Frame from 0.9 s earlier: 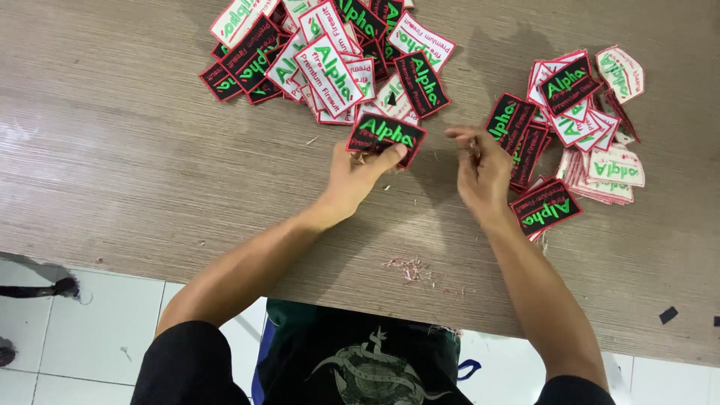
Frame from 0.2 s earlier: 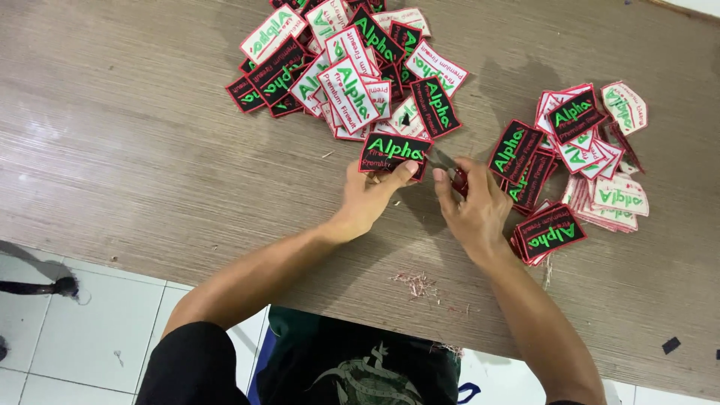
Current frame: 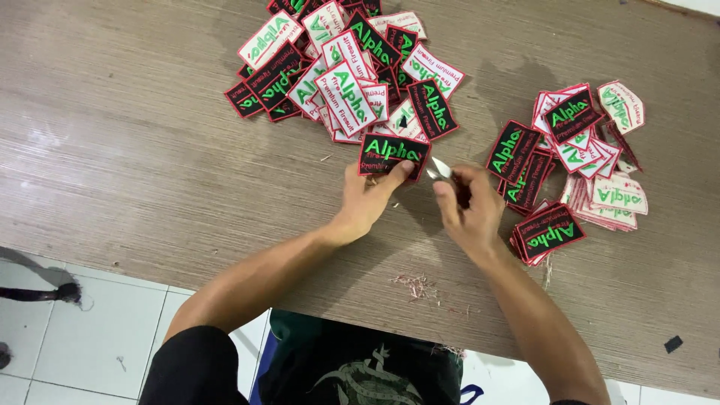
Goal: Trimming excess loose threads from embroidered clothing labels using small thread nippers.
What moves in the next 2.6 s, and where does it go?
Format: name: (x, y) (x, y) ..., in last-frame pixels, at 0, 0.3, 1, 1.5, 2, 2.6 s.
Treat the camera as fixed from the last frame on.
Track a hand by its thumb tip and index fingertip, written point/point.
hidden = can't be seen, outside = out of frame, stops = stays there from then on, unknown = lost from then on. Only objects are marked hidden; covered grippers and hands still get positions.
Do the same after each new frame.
black Alpha embroidered label with red border: (394, 155) (391, 157) (395, 160) (396, 160) (404, 171) (401, 167)
small metal thread nippers: (451, 179) (454, 179) (450, 178) (456, 181) (468, 173) (465, 181)
left hand: (408, 166)/(400, 162) (411, 163)/(404, 159) (412, 169)/(407, 165) (412, 168)/(408, 164) (422, 178)/(420, 182) (429, 191)/(420, 192)
right hand: (441, 179)/(453, 172) (441, 177)/(455, 173) (436, 175)/(454, 173) (438, 177)/(458, 172) (442, 170)/(441, 177) (439, 176)/(438, 190)

